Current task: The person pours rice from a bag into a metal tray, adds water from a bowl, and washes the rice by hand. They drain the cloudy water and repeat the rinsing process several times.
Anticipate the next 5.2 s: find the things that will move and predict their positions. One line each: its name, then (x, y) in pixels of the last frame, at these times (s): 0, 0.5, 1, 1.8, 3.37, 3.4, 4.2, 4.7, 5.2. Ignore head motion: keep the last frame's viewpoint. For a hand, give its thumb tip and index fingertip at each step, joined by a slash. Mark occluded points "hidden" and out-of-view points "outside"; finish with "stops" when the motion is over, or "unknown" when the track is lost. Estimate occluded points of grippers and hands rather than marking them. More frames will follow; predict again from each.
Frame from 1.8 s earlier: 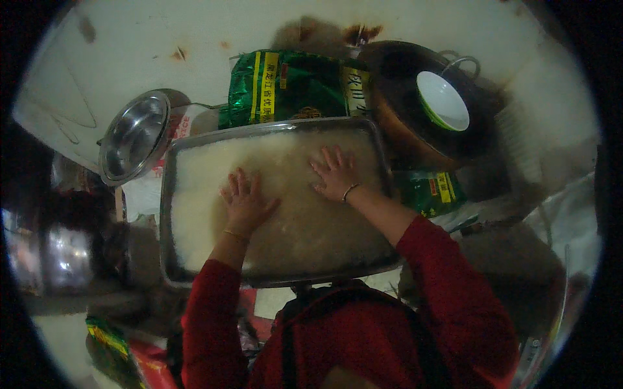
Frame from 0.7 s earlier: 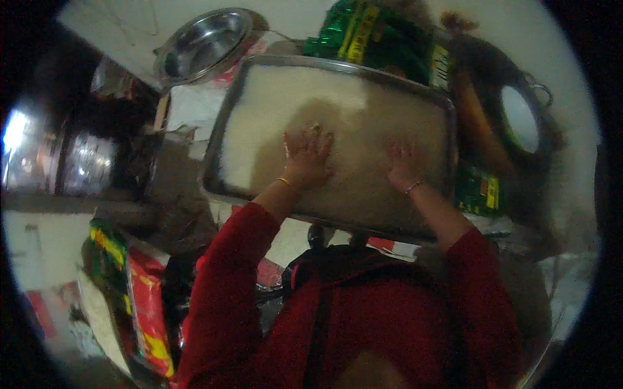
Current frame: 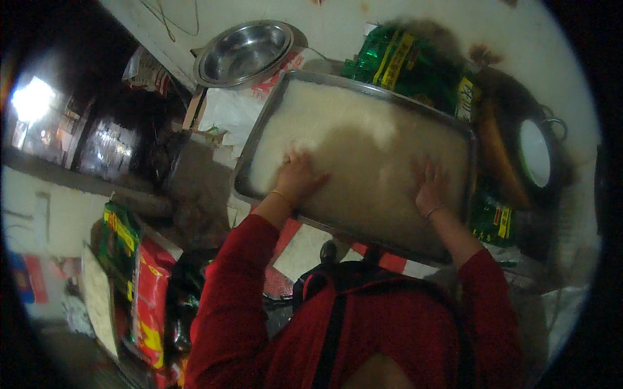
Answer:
left hand: (326, 175)/(302, 148) (378, 163)/(370, 130) (374, 155)/(367, 129) (385, 212)/(393, 176) (354, 201)/(349, 157) (352, 198)/(344, 154) (342, 138)/(333, 115) (332, 138)/(321, 117) (329, 137)/(322, 112)
right hand: (410, 190)/(413, 161) (382, 156)/(384, 133) (385, 173)/(388, 151) (422, 217)/(421, 190) (404, 171)/(407, 148) (396, 168)/(398, 143) (365, 158)/(367, 129) (364, 158)/(363, 136) (398, 146)/(408, 126)

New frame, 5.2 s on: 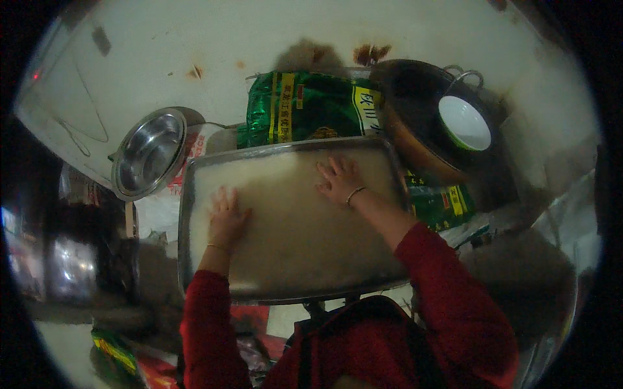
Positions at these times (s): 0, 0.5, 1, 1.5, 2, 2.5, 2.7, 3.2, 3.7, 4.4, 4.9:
left hand: (250, 211)/(234, 190) (274, 249)/(253, 223) (304, 268)/(296, 231) (339, 264)/(349, 237) (276, 269)/(253, 238) (255, 262)/(227, 237) (248, 258)/(222, 233) (239, 255)/(212, 236) (253, 228)/(229, 207) (268, 186)/(250, 166) (340, 229)/(335, 202)
right hand: (318, 189)/(320, 165) (305, 173)/(305, 157) (345, 194)/(346, 169) (347, 217)/(344, 188) (350, 251)/(338, 222) (353, 244)/(344, 215) (352, 236)/(346, 208) (351, 173)/(359, 151) (339, 185)/(341, 160) (346, 178)/(346, 157) (365, 219)/(361, 194)

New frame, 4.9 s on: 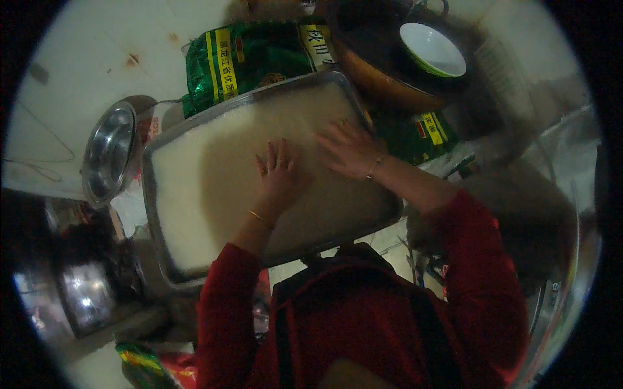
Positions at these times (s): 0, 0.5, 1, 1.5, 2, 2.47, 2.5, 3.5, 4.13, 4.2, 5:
left hand: (308, 177)/(296, 149) (286, 233)/(284, 202) (222, 230)/(191, 218) (281, 155)/(255, 147) (238, 145)/(227, 145) (224, 172)/(206, 159) (222, 170)/(205, 157) (222, 147)/(208, 136) (259, 163)/(237, 145) (266, 167)/(245, 147) (268, 201)/(252, 173)
right hand: (332, 162)/(322, 135) (346, 190)/(336, 176) (301, 184)/(286, 162) (282, 149)/(286, 131) (259, 131)/(259, 120) (260, 148)/(252, 121) (260, 150)/(252, 123) (263, 138)/(257, 122) (286, 174)/(277, 150) (284, 181)/(274, 156) (343, 178)/(337, 145)

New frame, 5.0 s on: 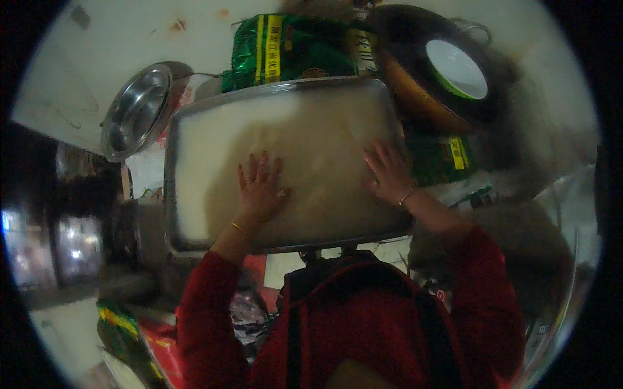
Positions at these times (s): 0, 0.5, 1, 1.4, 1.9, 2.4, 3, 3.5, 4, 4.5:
left hand: (289, 189)/(279, 159) (244, 206)/(217, 183) (232, 190)/(204, 169) (222, 177)/(202, 163) (220, 162)/(199, 151) (259, 156)/(248, 133) (319, 194)/(312, 160) (244, 206)/(226, 179) (234, 201)/(222, 183) (270, 194)/(266, 168)
right hand: (365, 182)/(365, 149) (306, 192)/(298, 157) (241, 176)/(231, 149) unknown

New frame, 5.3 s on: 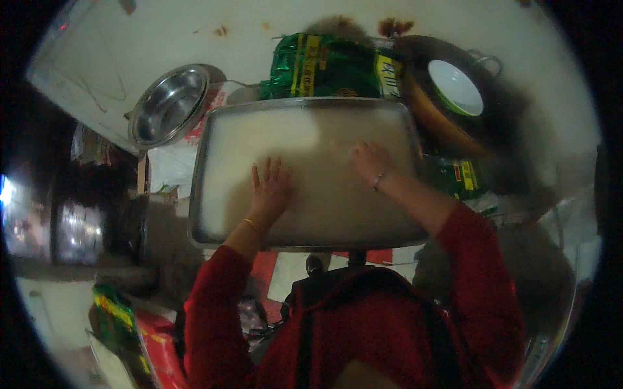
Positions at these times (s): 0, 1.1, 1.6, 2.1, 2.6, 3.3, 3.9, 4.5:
rectangular metal tray of rice: (309, 173) (309, 173) (309, 173) (309, 173) (309, 173) (309, 173) (310, 173) (314, 192)
left hand: (292, 190)/(288, 171) (356, 186)/(353, 159) (333, 173)/(332, 166) (363, 199)/(363, 173) (352, 143)/(344, 121) (348, 157)/(339, 153) (204, 174)/(193, 176) (204, 177)/(199, 186)
right hand: (355, 172)/(352, 160) (374, 152)/(376, 135) (379, 147)/(373, 136) (376, 144)/(375, 135) (394, 148)/(394, 132) (381, 160)/(379, 145) (412, 178)/(421, 169) (425, 209)/(429, 208)

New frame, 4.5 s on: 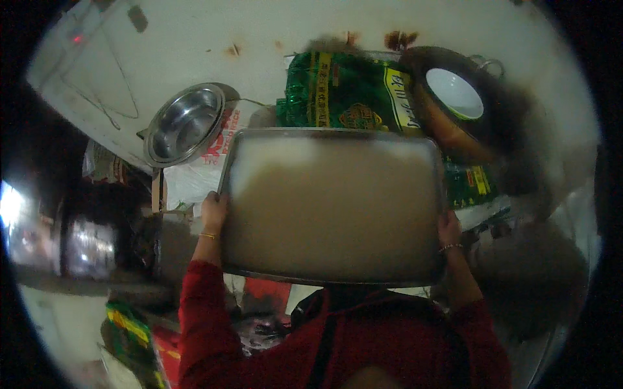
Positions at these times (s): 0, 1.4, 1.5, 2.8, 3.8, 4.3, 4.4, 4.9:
rectangular metal tray of rice: (332, 206) (427, 240) (427, 241) (442, 241) stops
left hand: (224, 194)/(219, 203) (303, 212)/(292, 218) (309, 211)/(297, 217) (333, 228)/(318, 239) (334, 228)/(325, 244) (335, 232)/(325, 246) stops
right hand: (440, 216)/(444, 215) (502, 249)/(504, 246) (503, 249)/(505, 246) (507, 244)/(508, 243) (503, 239)/(505, 236) stops

